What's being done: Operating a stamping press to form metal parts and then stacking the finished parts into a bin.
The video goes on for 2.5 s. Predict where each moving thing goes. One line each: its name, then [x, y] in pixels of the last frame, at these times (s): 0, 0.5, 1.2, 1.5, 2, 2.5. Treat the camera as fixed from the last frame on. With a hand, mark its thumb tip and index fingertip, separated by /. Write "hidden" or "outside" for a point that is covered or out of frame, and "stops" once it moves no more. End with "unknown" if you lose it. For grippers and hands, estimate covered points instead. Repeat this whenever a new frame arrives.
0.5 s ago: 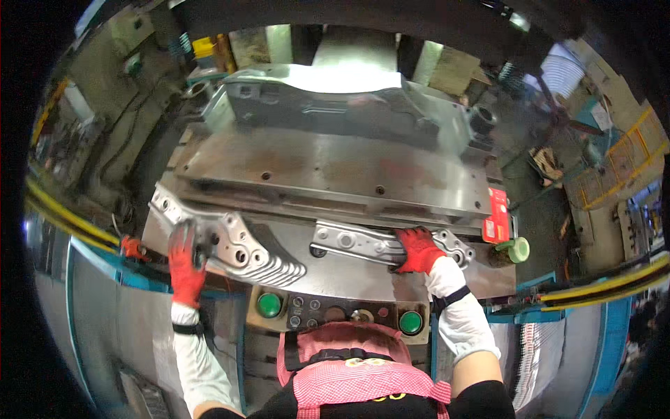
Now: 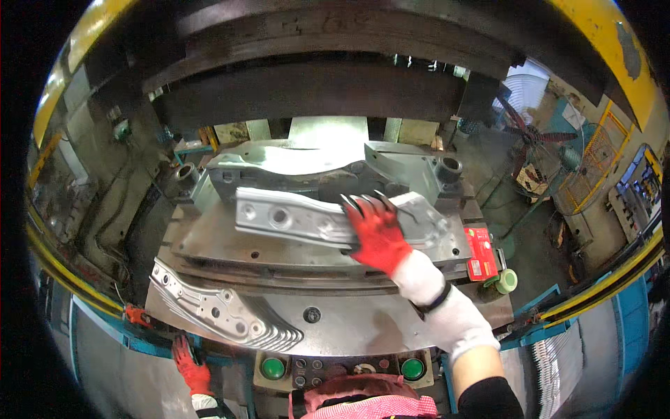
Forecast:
stamped metal bracket: [343, 222] [305, 186] stops
left hand: [201, 359]/[180, 338] [216, 379]/[203, 369] [271, 370]/[251, 356] [278, 370]/[263, 355] [284, 370]/[257, 352] [281, 368]/[254, 351]
right hand: [348, 251]/[346, 203] [304, 210]/[290, 166] [390, 281]/[411, 240] [454, 353]/[468, 347] [417, 368]/[436, 358] [411, 367]/[434, 356]

